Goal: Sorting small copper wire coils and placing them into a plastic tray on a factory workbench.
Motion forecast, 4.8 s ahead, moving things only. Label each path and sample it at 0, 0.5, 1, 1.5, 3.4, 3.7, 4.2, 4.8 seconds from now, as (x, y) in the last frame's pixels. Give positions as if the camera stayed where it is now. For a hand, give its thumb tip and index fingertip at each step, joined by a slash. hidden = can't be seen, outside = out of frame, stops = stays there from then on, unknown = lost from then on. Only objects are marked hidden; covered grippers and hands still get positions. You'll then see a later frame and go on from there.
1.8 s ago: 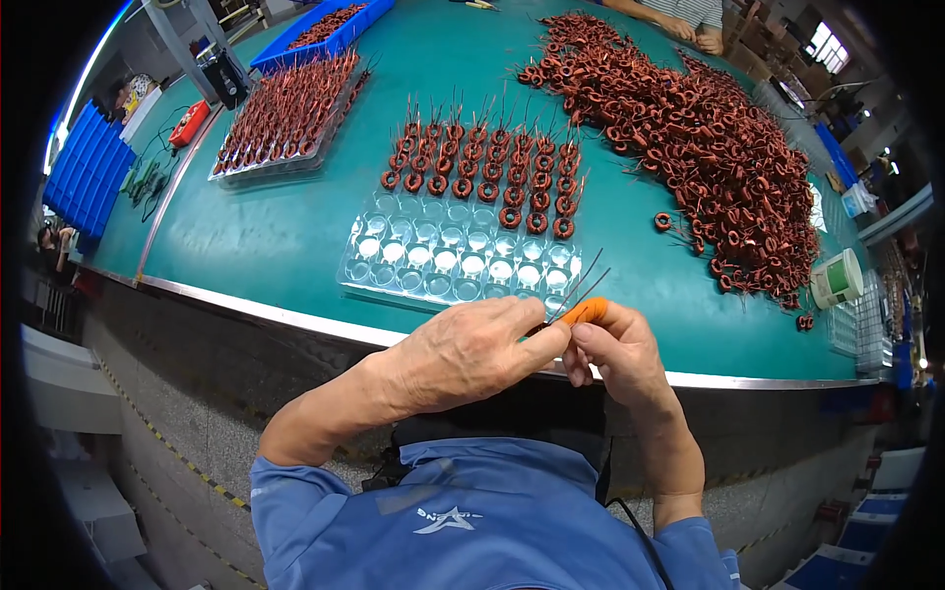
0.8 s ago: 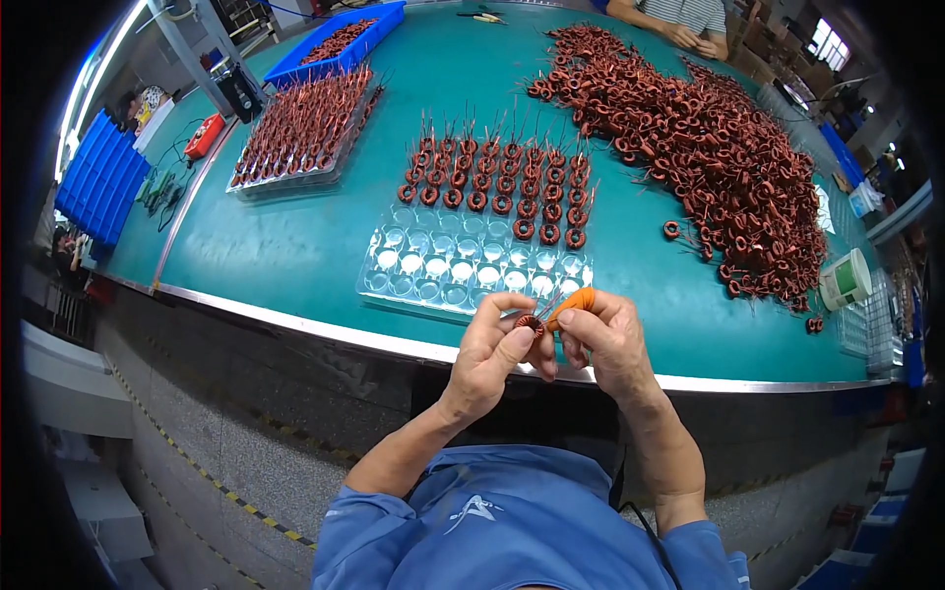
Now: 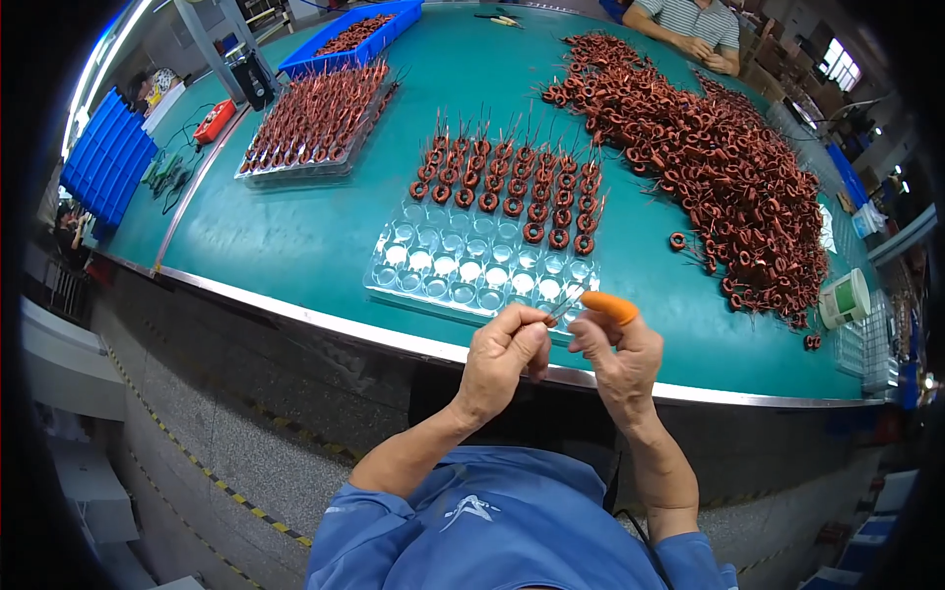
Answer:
copper wire coil: (540, 323) (532, 240) (510, 227) stops
copper wire coil: (678, 240) (678, 240) (672, 246) (668, 251) (570, 292) (547, 294) (539, 297) (559, 319)
left hand: (541, 326)/(552, 327) (497, 296)/(485, 269) (488, 293)/(488, 280) (512, 295)/(516, 285) (579, 296)/(589, 285) (566, 297)/(573, 270) (550, 310)/(555, 278) (573, 334)/(577, 308)
right hand: (574, 322)/(583, 300) (548, 224)/(550, 215) (614, 194)/(622, 176) (671, 261)/(675, 237) (644, 283)/(614, 274) (627, 290)/(615, 272) (589, 292)/(576, 288) (631, 302)/(605, 310)

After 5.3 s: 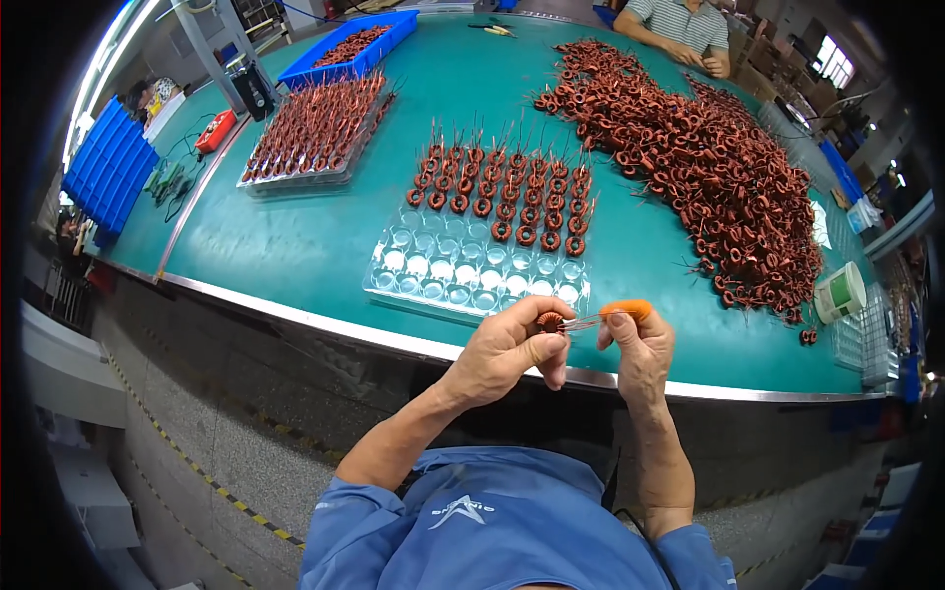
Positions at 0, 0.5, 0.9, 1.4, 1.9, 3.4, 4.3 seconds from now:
copper wire coil: (549, 323) (535, 321) (525, 320) (592, 312) (595, 356) (639, 383) (589, 290)
left hand: (559, 338)/(571, 314) (537, 326)/(558, 311) (536, 332)/(550, 317) (557, 350)/(571, 332) (538, 355)/(544, 330) (562, 390)/(575, 379) (557, 327)/(571, 319)
right hand: (614, 312)/(604, 309) (601, 315)/(589, 317) (618, 308)/(616, 296) (593, 324)/(585, 330) (562, 333)/(570, 334) (590, 365)/(578, 372) (584, 327)/(583, 274)

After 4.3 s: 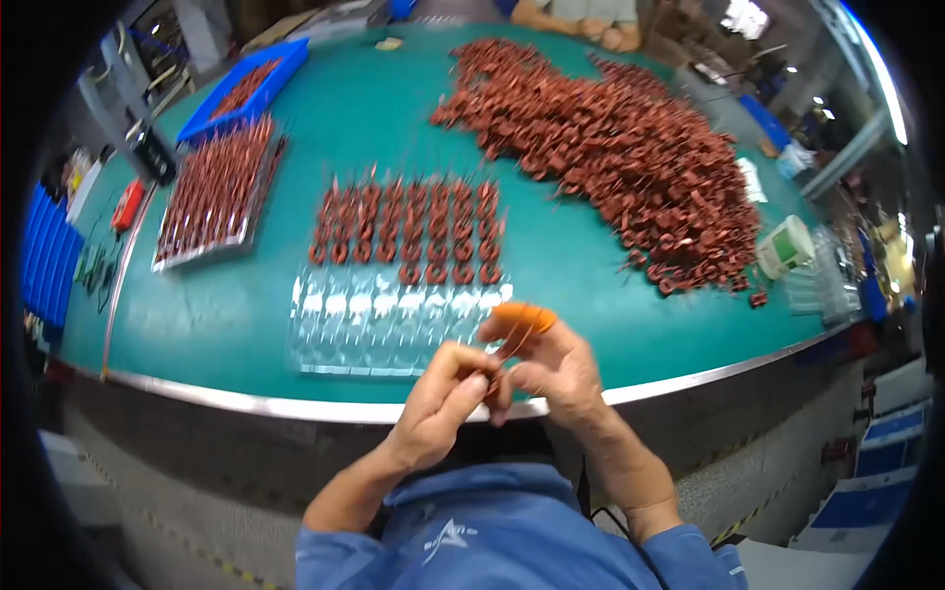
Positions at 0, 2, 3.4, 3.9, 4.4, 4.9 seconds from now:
copper wire coil: (486, 381) (409, 303) (381, 281) stops
copper wire coil: hidden hidden hidden hidden (644, 227) (560, 288)
left hand: (479, 380)/(493, 367) (418, 362)/(393, 330) unknown
right hand: (508, 374)/(498, 314) (428, 293)/(431, 289) (646, 228)/(648, 218) (654, 239)/(652, 230) (651, 231)/(646, 226) (554, 300)/(565, 267)

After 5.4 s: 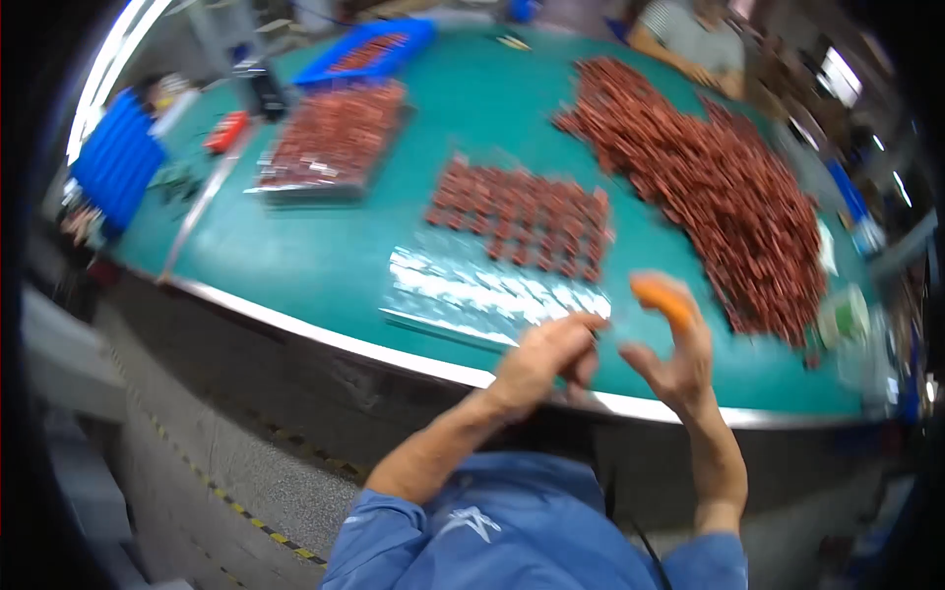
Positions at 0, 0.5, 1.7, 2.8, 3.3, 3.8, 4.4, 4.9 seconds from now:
copper wire coil: (588, 335) hidden (593, 358) (584, 358) (581, 358) (586, 382) stops
left hand: (586, 328)/(607, 324) (626, 361)/(622, 369) (586, 350)/(595, 348) (602, 365)/(607, 332) (595, 367)/(598, 349) (590, 377)/(601, 381) (594, 385)/(593, 374) (589, 373)/(601, 373)
right hand: (620, 347)/(636, 299) (645, 335)/(641, 324) (619, 376)/(628, 357) (633, 355)/(623, 340) (651, 344)/(622, 348) (620, 366)/(614, 365) (607, 378)/(607, 372) (627, 374)/(623, 355)

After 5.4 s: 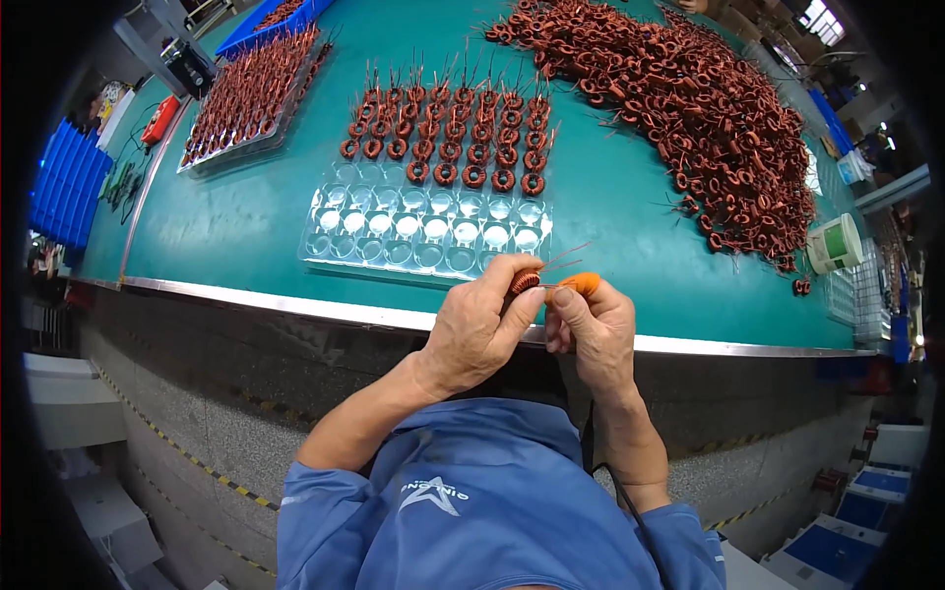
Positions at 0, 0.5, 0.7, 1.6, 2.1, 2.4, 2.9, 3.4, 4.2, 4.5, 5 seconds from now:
copper wire coil: (524, 282) (532, 300) (527, 299) (503, 290) (504, 290) (495, 286) (495, 298) (484, 292) (427, 174) (396, 171) (396, 171)
left hand: (538, 294)/(535, 265) (525, 324)/(542, 291) (517, 334)/(528, 307) (520, 292)/(532, 274) (517, 287)/(531, 283) (503, 282)/(524, 281) (503, 297)/(522, 293) (488, 286)/(514, 285) (444, 255)/(433, 225) (446, 255)/(445, 236) (431, 259)/(435, 247)
right hand: (560, 290)/(549, 296) (561, 286)/(545, 300) (562, 282)/(544, 297) (539, 288)/(541, 268) (531, 284)/(540, 263) (571, 289)/(588, 253) (526, 295)/(537, 272) (509, 295)/(529, 271) (450, 156)/(451, 145) (403, 148)/(407, 134) (704, 162)/(721, 142)

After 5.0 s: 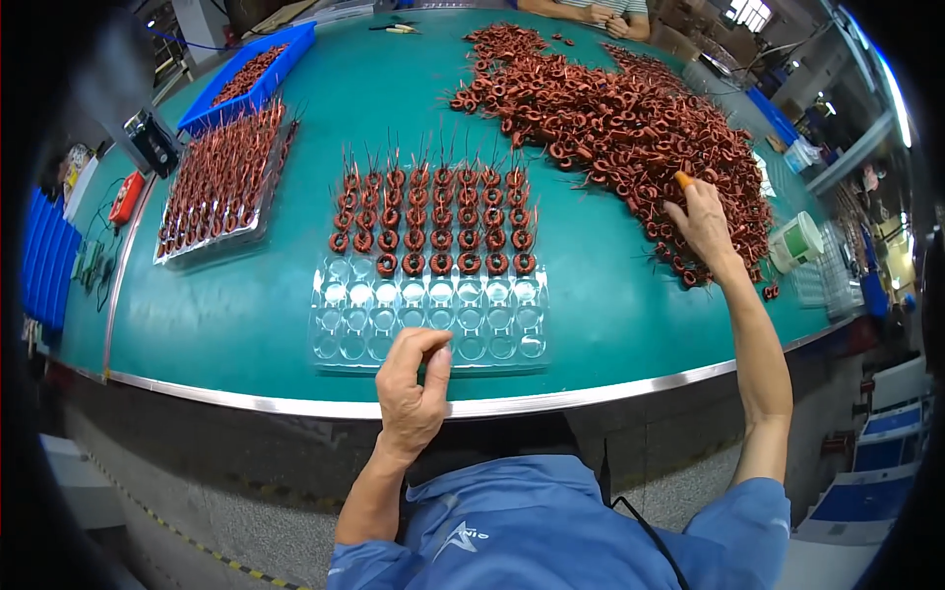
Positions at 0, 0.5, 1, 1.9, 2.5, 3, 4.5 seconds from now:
copper wire coil: hidden hidden (653, 171) (540, 307) (511, 327) (497, 312) (504, 379)
left hand: (445, 348)/(447, 337) (446, 342)/(448, 331) (447, 341)/(451, 331) (517, 313)/(538, 290) (494, 309)/(504, 302) (499, 313)/(509, 302) (520, 386)/(520, 356)
right hand: (672, 204)/(685, 181) (629, 178)/(632, 160) (650, 166)/(655, 160) (550, 290)/(548, 275) (543, 284)/(525, 287) (545, 319)/(530, 309) (555, 331)/(526, 342)

